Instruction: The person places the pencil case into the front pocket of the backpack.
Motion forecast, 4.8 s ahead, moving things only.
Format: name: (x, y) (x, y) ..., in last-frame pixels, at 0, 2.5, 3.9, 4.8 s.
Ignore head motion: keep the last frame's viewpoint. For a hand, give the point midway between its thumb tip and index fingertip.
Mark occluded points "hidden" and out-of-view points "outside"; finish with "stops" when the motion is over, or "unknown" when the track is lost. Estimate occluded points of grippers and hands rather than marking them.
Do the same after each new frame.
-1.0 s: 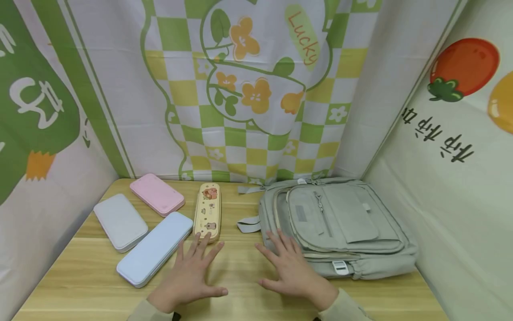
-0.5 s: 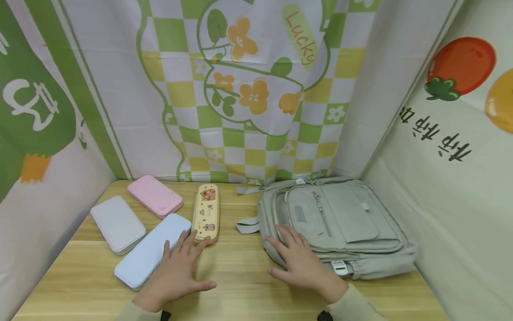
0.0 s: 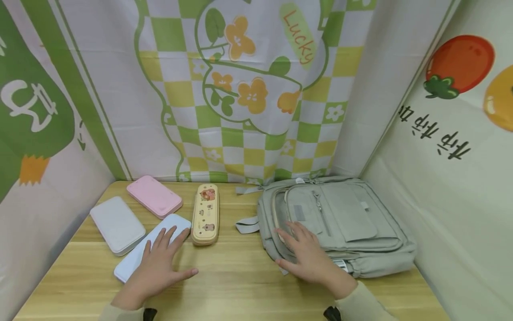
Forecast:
light blue pencil case: (148, 244) (154, 250) (152, 231) (205, 213)
left hand: (198, 247) (137, 267) (132, 252) (180, 225)
right hand: (280, 241) (299, 234) (310, 220) (326, 212)

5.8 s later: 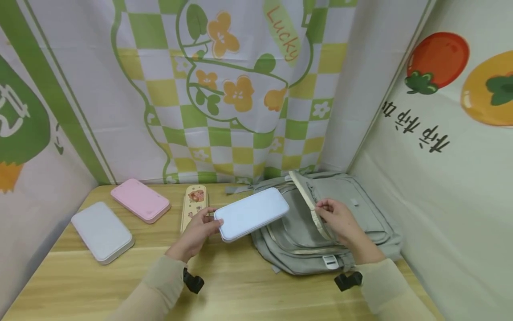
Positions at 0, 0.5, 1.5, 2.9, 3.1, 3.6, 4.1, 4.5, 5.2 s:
light blue pencil case: (251, 214) (274, 219) (295, 226) (309, 225) (310, 227) (309, 229) stops
left hand: (226, 214) (248, 215) (274, 216) (301, 215) (302, 217) (300, 221) (289, 212) (265, 206) (195, 211)

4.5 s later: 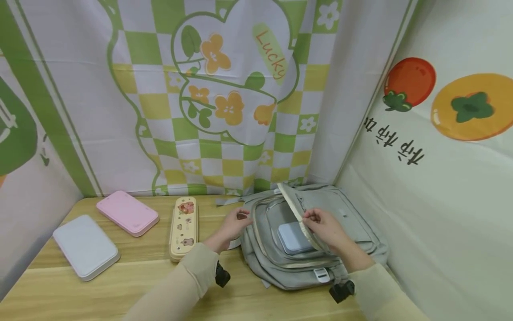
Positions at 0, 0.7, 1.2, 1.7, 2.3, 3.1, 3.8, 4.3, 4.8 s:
yellow cartoon pencil case: (184, 227) (184, 227) (184, 227) (184, 227) (184, 227) (185, 227) (190, 223) (190, 224) (203, 219)
left hand: (255, 216) (185, 222) (170, 235) (172, 237) (178, 237) (184, 235) (180, 231) (177, 233) (182, 229)

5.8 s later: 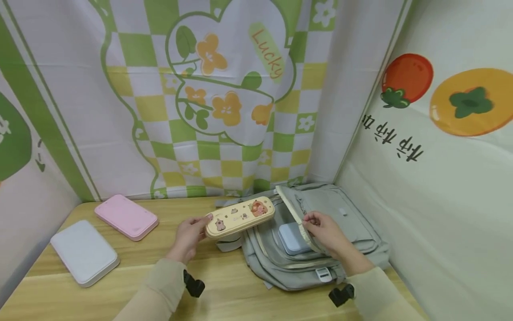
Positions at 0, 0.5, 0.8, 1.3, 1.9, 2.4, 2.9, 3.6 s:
yellow cartoon pencil case: (240, 218) (251, 211) (257, 210) (265, 212) (268, 210) (272, 210) (276, 210) (279, 214)
left hand: (213, 216) (228, 208) (235, 205) (245, 206) (251, 205) (256, 204) (267, 209) (272, 210)

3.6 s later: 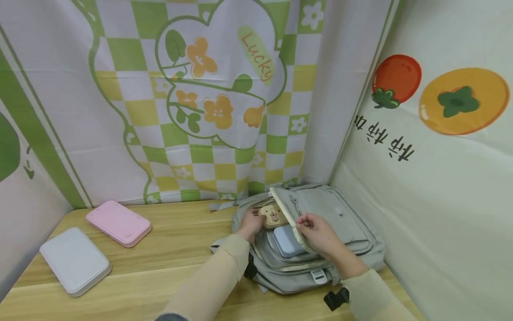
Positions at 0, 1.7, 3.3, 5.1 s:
left hand: (266, 212) (116, 228) (85, 274) unknown

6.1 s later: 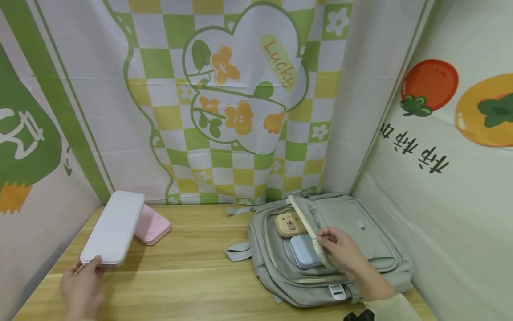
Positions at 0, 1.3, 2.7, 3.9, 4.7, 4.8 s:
white pencil case: (114, 228) (218, 225) (287, 252) (302, 253) stops
left hand: (101, 252) (192, 236) (259, 248) (293, 242) (300, 240) (299, 240)
right hand: (319, 237) (328, 230) (326, 230) (313, 233) stops

